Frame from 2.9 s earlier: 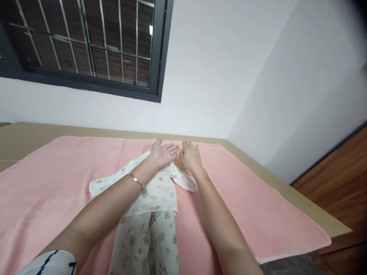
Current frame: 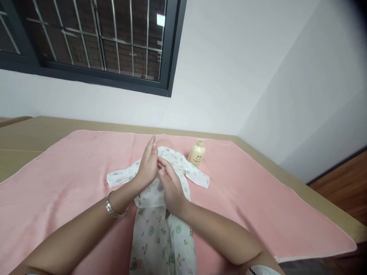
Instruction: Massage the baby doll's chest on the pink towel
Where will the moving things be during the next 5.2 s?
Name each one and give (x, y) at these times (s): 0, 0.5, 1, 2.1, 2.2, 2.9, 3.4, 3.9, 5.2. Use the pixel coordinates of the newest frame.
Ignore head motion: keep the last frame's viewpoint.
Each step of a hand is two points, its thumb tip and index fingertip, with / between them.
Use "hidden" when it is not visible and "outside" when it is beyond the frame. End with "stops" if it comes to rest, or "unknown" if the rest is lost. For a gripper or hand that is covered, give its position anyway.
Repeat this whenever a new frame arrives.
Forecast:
left hand: (154, 145)/(156, 136) (160, 157)/(162, 153) (160, 160)/(160, 151) (165, 166)/(166, 157) (163, 162)/(164, 155) (162, 160)/(161, 155) (162, 163)/(161, 159) (162, 162)/(160, 158) (163, 162)/(163, 156)
right hand: (162, 170)/(157, 154) (167, 160)/(166, 155) (165, 161)/(166, 154) (170, 158)/(169, 155) (168, 162)/(167, 156) (166, 163)/(165, 159) (165, 159)/(165, 155) stops

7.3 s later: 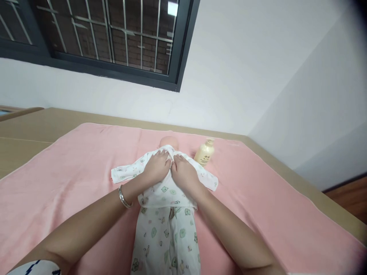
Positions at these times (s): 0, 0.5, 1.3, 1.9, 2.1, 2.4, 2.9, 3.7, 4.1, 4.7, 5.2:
left hand: (169, 159)/(169, 155) (168, 160)/(170, 155) (167, 159)/(166, 152) (167, 159)/(166, 152) (167, 159)/(166, 151) (167, 153)/(167, 148) (191, 134)/(201, 136) (164, 140)/(179, 145) (154, 134)/(176, 134) (164, 144)/(185, 141) (158, 142)/(160, 139)
right hand: (174, 160)/(172, 157) (174, 161)/(175, 162) (173, 158)/(170, 150) (174, 158)/(172, 150) (172, 159)/(171, 153) (182, 162)/(179, 164) (208, 146)/(207, 139) (192, 148)/(195, 139) (147, 199)/(163, 157) (156, 211)/(175, 159) (164, 166)/(159, 155)

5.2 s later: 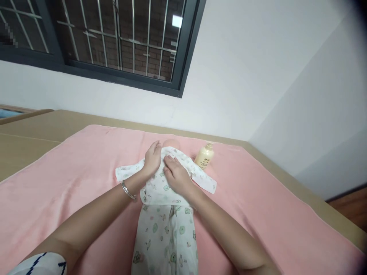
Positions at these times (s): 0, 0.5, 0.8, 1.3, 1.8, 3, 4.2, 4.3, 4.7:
left hand: (161, 144)/(163, 141) (166, 156)/(170, 152) (167, 158)/(169, 153) (169, 160)/(169, 154) (169, 160)/(169, 157) (172, 162)/(171, 156) (170, 159)/(170, 152) (170, 159)/(170, 152) (171, 162)/(169, 155)
right hand: (166, 166)/(162, 156) (170, 166)/(168, 157) (175, 158)/(175, 152) (174, 161)/(172, 155) (173, 165)/(173, 159) (176, 159)/(174, 154) stops

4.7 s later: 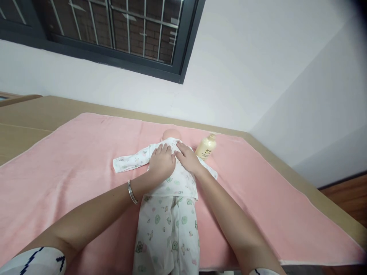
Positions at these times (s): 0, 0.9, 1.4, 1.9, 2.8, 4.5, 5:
left hand: (172, 153)/(170, 146) (170, 150)/(170, 144) (170, 149)/(170, 144) (168, 147)/(170, 144) (177, 144)/(178, 139) (179, 140)/(180, 132) unknown
right hand: (175, 151)/(173, 142) (176, 151)/(174, 145) (175, 149)/(173, 143) (176, 151)/(174, 140) (186, 142)/(183, 135) (175, 167)/(179, 139) (172, 217)/(182, 165)

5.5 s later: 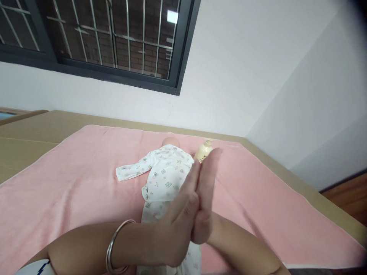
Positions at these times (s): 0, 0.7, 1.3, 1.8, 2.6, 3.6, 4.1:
left hand: (194, 194)/(201, 166) (160, 144)/(166, 145) (164, 154)/(168, 152) (166, 156)/(169, 152) (170, 161)/(169, 153) (169, 158)/(170, 153) (171, 161)/(171, 152)
right hand: (177, 210)/(210, 160) (174, 163)/(170, 148) (168, 164)/(167, 154) (170, 162)/(168, 154) (174, 157)/(174, 150) (174, 161)/(171, 154) (175, 159)/(175, 154)

